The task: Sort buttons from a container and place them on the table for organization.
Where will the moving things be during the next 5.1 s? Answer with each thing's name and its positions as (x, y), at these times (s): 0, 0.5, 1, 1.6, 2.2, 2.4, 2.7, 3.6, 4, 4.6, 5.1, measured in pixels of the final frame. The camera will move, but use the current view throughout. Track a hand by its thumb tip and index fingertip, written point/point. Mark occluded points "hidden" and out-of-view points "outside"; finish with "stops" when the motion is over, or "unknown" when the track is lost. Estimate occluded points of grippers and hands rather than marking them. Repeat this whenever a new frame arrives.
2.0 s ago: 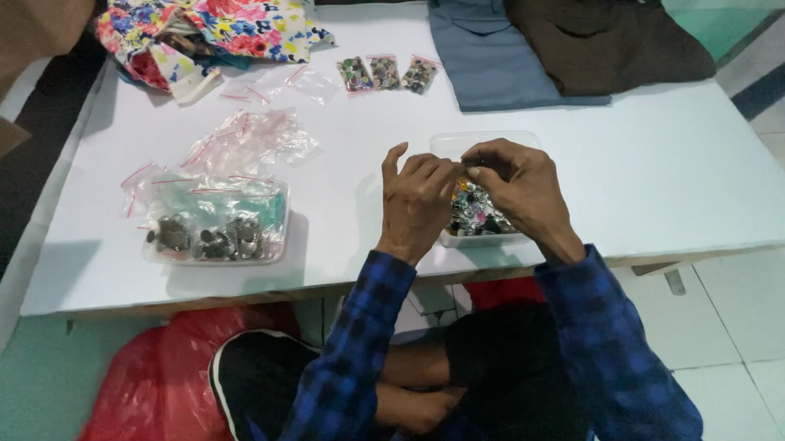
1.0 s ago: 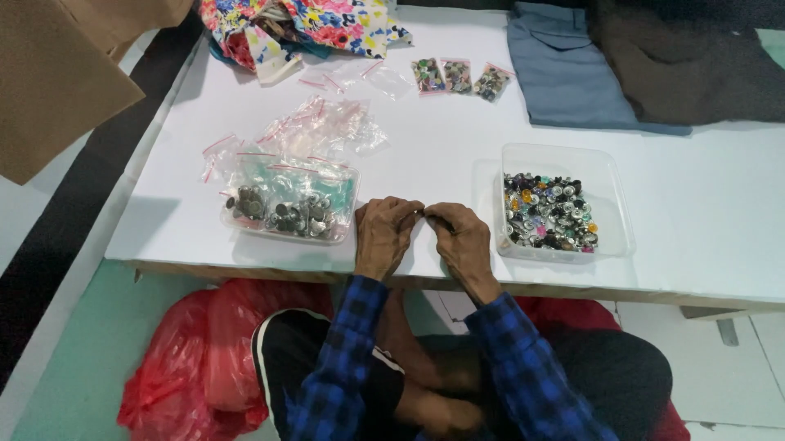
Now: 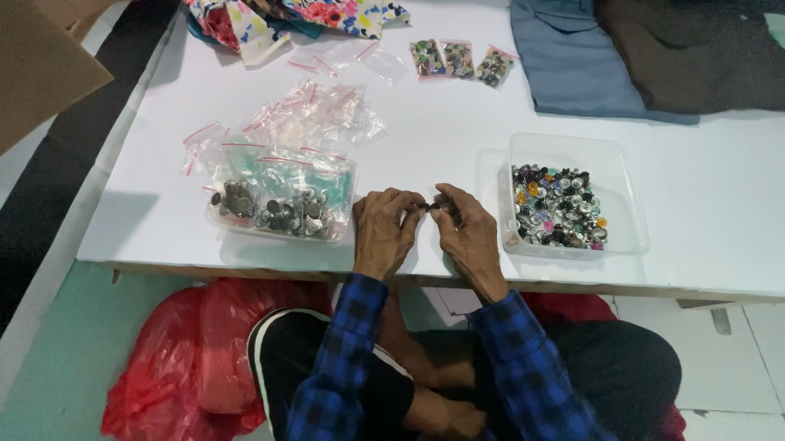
dark round button: (424, 207) (424, 206) (421, 205) (420, 206) (421, 207) (420, 207) (418, 208) (417, 210) (420, 210) (440, 217) (440, 217)
dark round button: (434, 206) (435, 206) (429, 206) (427, 208) (427, 208) (428, 209) (426, 210) (423, 211) (426, 210) (447, 218) (447, 218)
left hand: (420, 211)/(426, 204) (423, 208)/(424, 203) (420, 211)/(421, 203) (418, 210)/(420, 205) (418, 214)/(421, 205) (418, 212)/(420, 204) (418, 214)/(419, 206) (418, 216)/(419, 207) (421, 216)/(420, 208) (435, 208)/(430, 190) (539, 201)/(557, 194)
right hand: (435, 212)/(437, 185) (435, 213)/(437, 185) (436, 213)/(434, 184) (435, 213)/(432, 188) (435, 214)/(434, 186) (436, 213)/(434, 186) (436, 214)/(432, 187) (430, 217)/(430, 190) (431, 216)/(433, 189) (467, 222)/(470, 195) (578, 214)/(564, 200)

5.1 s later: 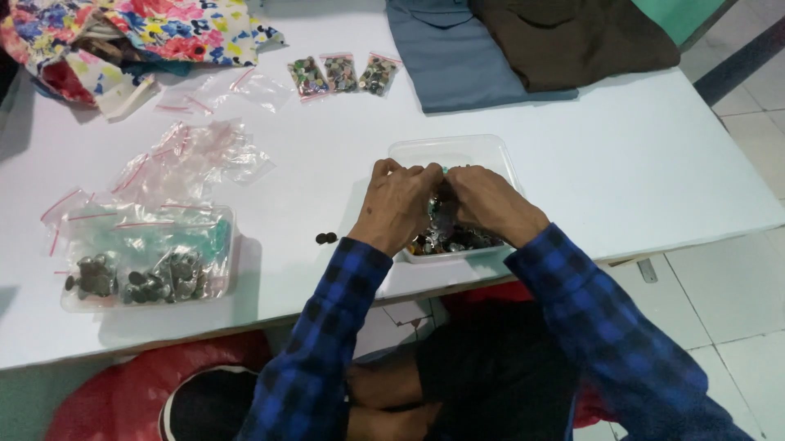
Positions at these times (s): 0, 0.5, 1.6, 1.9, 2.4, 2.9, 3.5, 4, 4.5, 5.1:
dark round button: hidden hidden hidden hidden hidden hidden (451, 178) (384, 206) (280, 287) (323, 275)
dark round button: hidden hidden hidden hidden hidden hidden (459, 178) (395, 202) (307, 278) (344, 270)
left hand: (422, 198)/(436, 189) (420, 202)/(434, 187) (437, 203)/(443, 178) (436, 200)/(445, 183) (433, 191)/(445, 185) (429, 188)/(438, 179) (441, 184)/(445, 180) (422, 194)/(419, 187) (323, 260)/(323, 255) (341, 244)/(335, 232)
right hand: (461, 204)/(448, 192) (461, 198)/(444, 192) (452, 185)/(446, 185) (454, 195)/(449, 195) (464, 177)/(456, 174) (467, 185)/(459, 182) (463, 182)/(453, 177) (438, 190)/(432, 175) (349, 259)/(342, 254) (441, 228)/(432, 220)

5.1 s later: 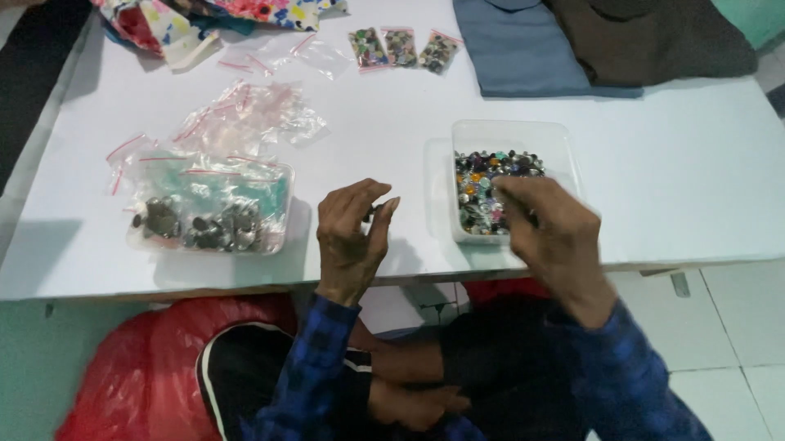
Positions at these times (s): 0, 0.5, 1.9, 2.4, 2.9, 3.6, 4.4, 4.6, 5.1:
dark round button: (399, 211) (444, 200) (444, 200) (444, 200) (444, 200) (444, 200) (444, 200) hidden hidden
dark round button: (414, 213) (463, 202) (463, 202) (463, 202) (463, 202) (463, 202) (463, 202) hidden hidden
dark round button: hidden hidden hidden hidden hidden hidden hidden (481, 201) (393, 233)
dark round button: hidden hidden hidden hidden hidden hidden (539, 162) (493, 198) (401, 234)
left hand: (394, 202)/(390, 189) (480, 191)/(505, 186) (495, 188)/(506, 184) (495, 183)/(507, 177) (518, 179)/(527, 175) (520, 182)/(528, 179) (517, 171)/(522, 171) (477, 206)/(478, 205) (390, 237)/(392, 233)
right hand: (499, 195)/(492, 185) (557, 193)/(531, 192) (526, 182)/(514, 174) (520, 197)/(523, 196) (539, 183)/(533, 180) (541, 185)/(532, 181) (545, 171)/(539, 158) (502, 196)/(496, 190) (411, 234)/(405, 232)

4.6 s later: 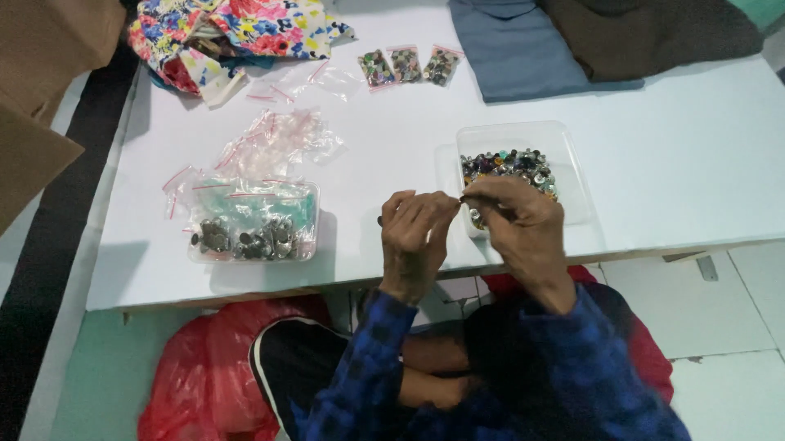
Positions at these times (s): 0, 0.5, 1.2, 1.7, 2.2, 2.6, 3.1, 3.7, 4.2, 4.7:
dark round button: (459, 201) (385, 237) (384, 231) (384, 235) (384, 235) (384, 235) (384, 235) hidden hidden hidden
dark round button: (464, 198) (391, 237) (393, 231) (393, 234) (393, 234) (393, 234) (393, 234) hidden hidden hidden
left hand: (455, 206)/(455, 206) (382, 241)/(383, 237) (388, 239)/(381, 220) (388, 242)/(376, 220) (447, 232)/(443, 215) (479, 211)/(504, 196) (491, 210)/(507, 189) (483, 212)/(513, 179) (475, 217)/(507, 190) (481, 219)/(507, 193)
right hand: (473, 196)/(465, 191) (401, 237)/(394, 235) (395, 237)/(398, 215) (395, 239)/(398, 216) (508, 204)/(502, 191) (527, 212)/(517, 204) (520, 202)/(511, 202) (534, 219)/(511, 217) (527, 218)/(527, 208) (520, 210)/(516, 203)

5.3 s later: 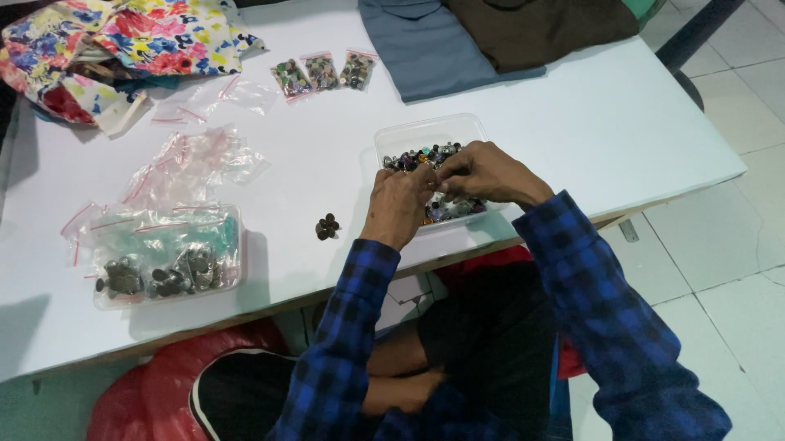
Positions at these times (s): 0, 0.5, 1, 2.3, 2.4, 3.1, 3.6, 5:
left hand: (425, 196)/(431, 181) (428, 191)/(433, 189) (426, 193)/(433, 189) (427, 190)/(435, 186) (429, 190)/(431, 188) (428, 179)/(430, 170) (410, 187)/(412, 181) (414, 193)/(416, 187)
right hand: (440, 189)/(432, 190) (448, 196)/(442, 182) (446, 173)/(440, 169) (448, 199)/(449, 196) (449, 200)/(450, 196) (439, 170)/(430, 160) (448, 166)/(432, 150) (444, 198)/(437, 196)

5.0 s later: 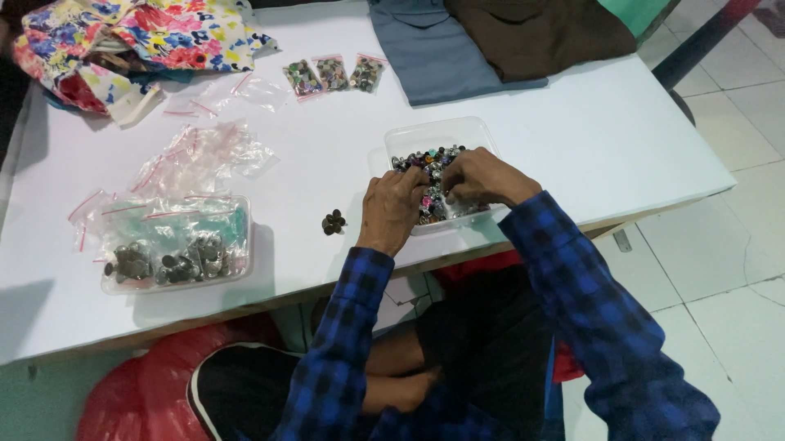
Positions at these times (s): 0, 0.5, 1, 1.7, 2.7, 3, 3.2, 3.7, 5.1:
dark round button: hidden hidden (421, 177) (325, 243) (324, 249) (324, 249) hidden hidden hidden
dark round button: hidden hidden (425, 165) (338, 239) (334, 245) (334, 245) hidden hidden hidden
small clear zip bag: hidden hidden hidden hidden hidden hidden hidden (236, 157) (311, 208)
left hand: (422, 191)/(424, 185) (421, 190)/(424, 184) (419, 183)/(425, 181) (330, 243)/(329, 240) (333, 249)/(321, 242) (300, 245)/(304, 239) (296, 235)/(293, 214) (329, 239)/(306, 212) (307, 218)/(307, 217)
right hand: (450, 197)/(443, 195) (450, 185)/(438, 176) (432, 165)/(425, 156) (349, 235)/(346, 231) (342, 242)/(346, 226) (344, 240)/(346, 225) (301, 208)/(297, 198) (264, 169)/(236, 143) (324, 170)/(325, 139)

